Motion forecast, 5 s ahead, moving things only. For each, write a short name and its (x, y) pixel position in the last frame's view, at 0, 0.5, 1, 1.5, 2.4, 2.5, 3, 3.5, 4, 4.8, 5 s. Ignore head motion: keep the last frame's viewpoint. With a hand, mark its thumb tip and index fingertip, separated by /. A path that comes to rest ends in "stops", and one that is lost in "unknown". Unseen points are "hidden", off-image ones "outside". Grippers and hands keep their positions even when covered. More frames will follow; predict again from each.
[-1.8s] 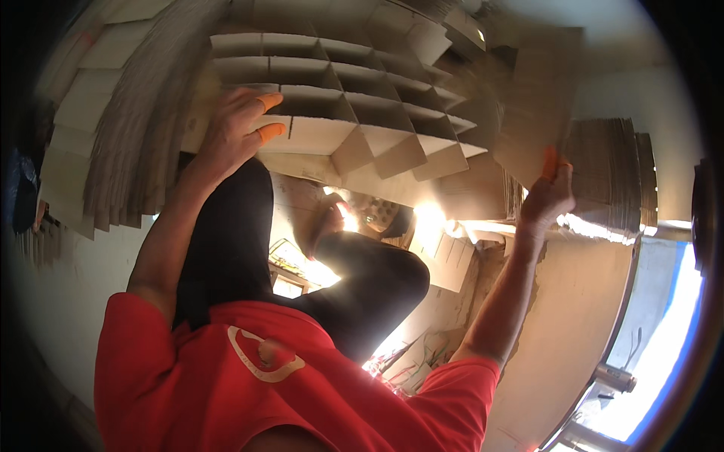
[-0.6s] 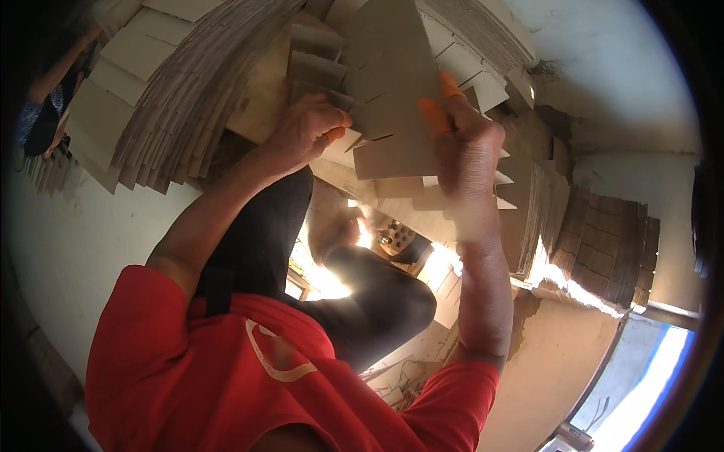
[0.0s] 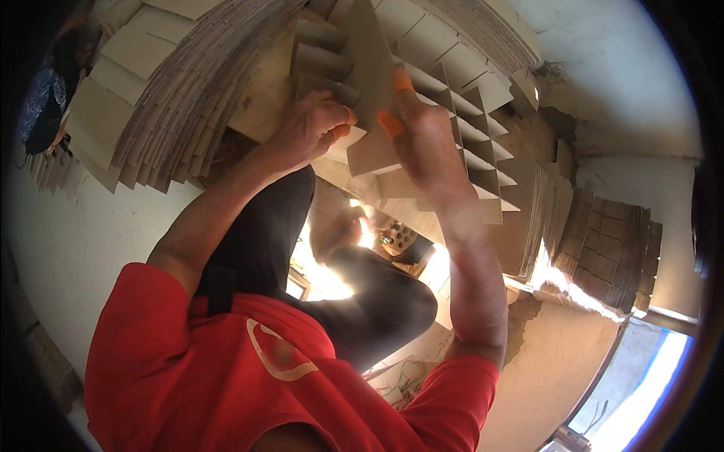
assembled cardboard divider grid: (436, 107) (427, 113) (417, 110) (406, 115) outside outside (164, 20) hidden hidden hidden hidden
short slotted cardboard sheet: (371, 88) (365, 86) (361, 81) (354, 86) hidden hidden hidden hidden hidden hidden hidden
short slotted cardboard sheet: hidden hidden hidden hidden (505, 215) (505, 215) (505, 215) (505, 215) (513, 209) (565, 155) (562, 158)
long slotted cardboard strip: hidden hidden hidden hidden hidden hidden hidden (439, 51) (424, 40) (439, 54) (439, 60)
left hand: (345, 130)/(352, 121) (345, 126)/(353, 120) (345, 127)/(350, 124) (346, 134)/(379, 100) outside outside (251, 7)/outside (422, 105)/(432, 92) (452, 52)/(466, 50) (456, 96)/(463, 98) (447, 94)/(455, 99)
right hand: (388, 118)/(395, 80) (389, 128)/(390, 97) (383, 140)/(384, 100) (424, 108)/(455, 95) (460, 216)/(476, 203) (437, 216)/(448, 204) (425, 255)/(433, 245) (514, 245)/(544, 247) (516, 252)/(529, 253) (546, 211)/(558, 215) (539, 200)/(555, 203)

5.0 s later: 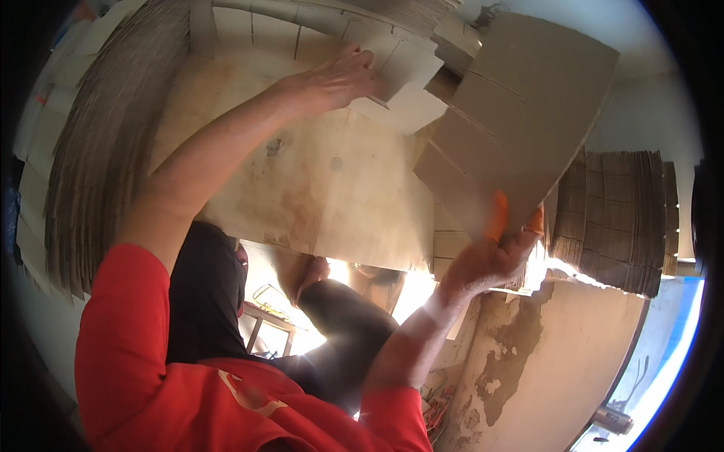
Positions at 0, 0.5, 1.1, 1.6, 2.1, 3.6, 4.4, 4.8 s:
short slotted cardboard sheet: (518, 130) (479, 116) (470, 118) (437, 106) (461, 95) (463, 100) (458, 96) (450, 91)
long slotted cardboard strip: (322, 54) (309, 93) (290, 124) (307, 152) (342, 172) (334, 186) (341, 196) (339, 205)
long slotted cardboard strip: hidden hidden hidden hidden (316, 57) (314, 102) (345, 158) (337, 165)
long slotted cardboard strip: hidden hidden hidden hidden hidden hidden (320, 52) (329, 64)
left hand: (354, 90)/(365, 92) (360, 112)/(366, 113) (370, 140)/(375, 140) (377, 193)/(381, 184) (361, 39)/(373, 22) (392, 133)/(398, 131) (363, 46)/(376, 22) (359, 42)/(372, 32)
right hand: (503, 199)/(529, 195) (468, 183)/(508, 172) (457, 182)/(495, 167) (429, 178)/(444, 167) (440, 190)/(464, 177) (434, 184)/(449, 174) (429, 184)/(442, 181) (430, 186)/(446, 173)

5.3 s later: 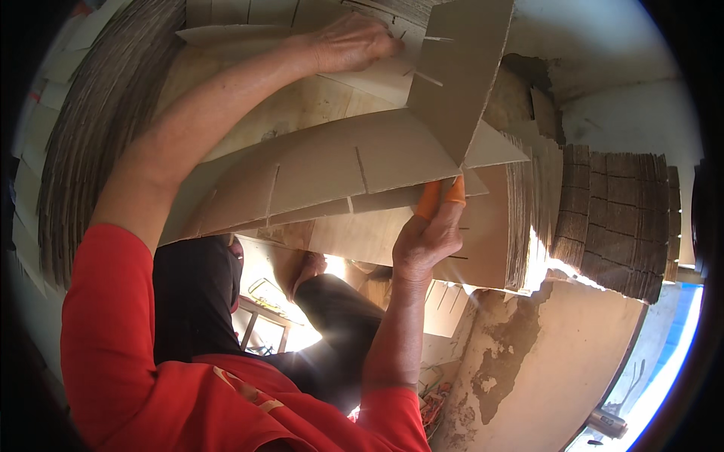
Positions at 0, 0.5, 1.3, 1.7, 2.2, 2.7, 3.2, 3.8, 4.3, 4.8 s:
short slotted cardboard sheet: (458, 81) (457, 91) (444, 101) (434, 111) (443, 115) (444, 104) (441, 106) (428, 130) (420, 165) (416, 181)
long slotted cardboard strip: (334, 208) (336, 202) (327, 200) (322, 190) (327, 192) (329, 204) (327, 215) (319, 214) (315, 214) (293, 220)
long slotted cardboard strip: (334, 162) (333, 161) (327, 160) (325, 156) (328, 156) (330, 168) (330, 177) (321, 180) (316, 177) (304, 170)
long slotted cardboard strip: (288, 43) (315, 64) (311, 101) (309, 106) (331, 120) (344, 125) (343, 136) (331, 142) (323, 158) (292, 162)
long slotted cardboard strip: hidden hidden hidden hidden (323, 52) (327, 53) (300, 40) (306, 63) (318, 115) (289, 103)
left hand: (370, 49)/(380, 51) (388, 69)/(394, 69) (379, 91)/(385, 90) (382, 107)/(387, 106) (385, 59)/(373, 39) (351, 20)/(368, 6) (368, 38)/(381, 36) (379, 68)/(384, 59) (329, 106)/(339, 76) (233, 136)/(238, 122)
right hand: (432, 185)/(462, 166) (433, 187)/(455, 170) (421, 204)/(444, 169) (411, 198)/(431, 166) (427, 197)/(437, 178) (424, 187)/(451, 172) (427, 188)/(453, 170) (432, 212)/(452, 168) (436, 215)/(439, 188) (432, 243)/(447, 211)

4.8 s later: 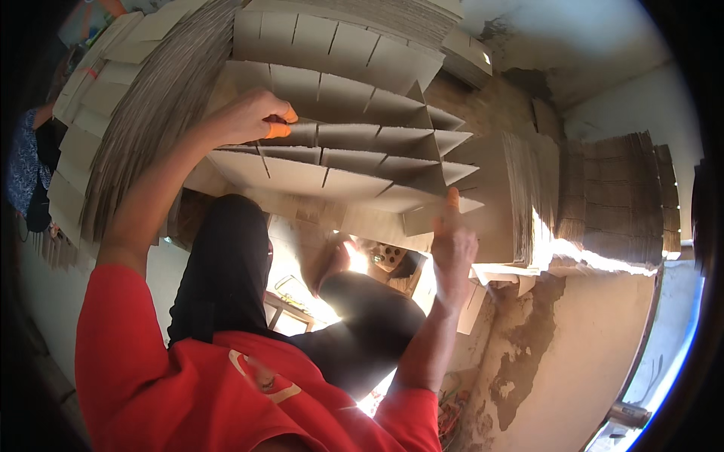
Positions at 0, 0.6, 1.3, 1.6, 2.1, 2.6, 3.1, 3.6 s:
short slotted cardboard sheet: (427, 153) (417, 223) stops
long slotted cardboard strip: (337, 162) (345, 152) (347, 146) (340, 145) (306, 136) stops
long slotted cardboard strip: (337, 137) (343, 122) (341, 117) (340, 113) (303, 103) stops
long slotted cardboard strip: (334, 98) (303, 76) stops
short slotted cardboard sheet: (486, 194) (486, 194) (495, 197) (557, 163) (444, 128) (428, 122) (422, 116) (397, 127)
left hand: (282, 129)/(286, 118) (285, 97)/(294, 82) (298, 123)/(295, 115) (309, 118)/(315, 99) (332, 172)/(338, 163) stops
right hand: (445, 218)/(455, 189) (460, 215)/(471, 191) (522, 216)/(525, 220) (567, 212)/(571, 212) (495, 167)/(521, 128) (469, 160)/(494, 123) (466, 149)/(485, 110) (434, 155)/(444, 118)

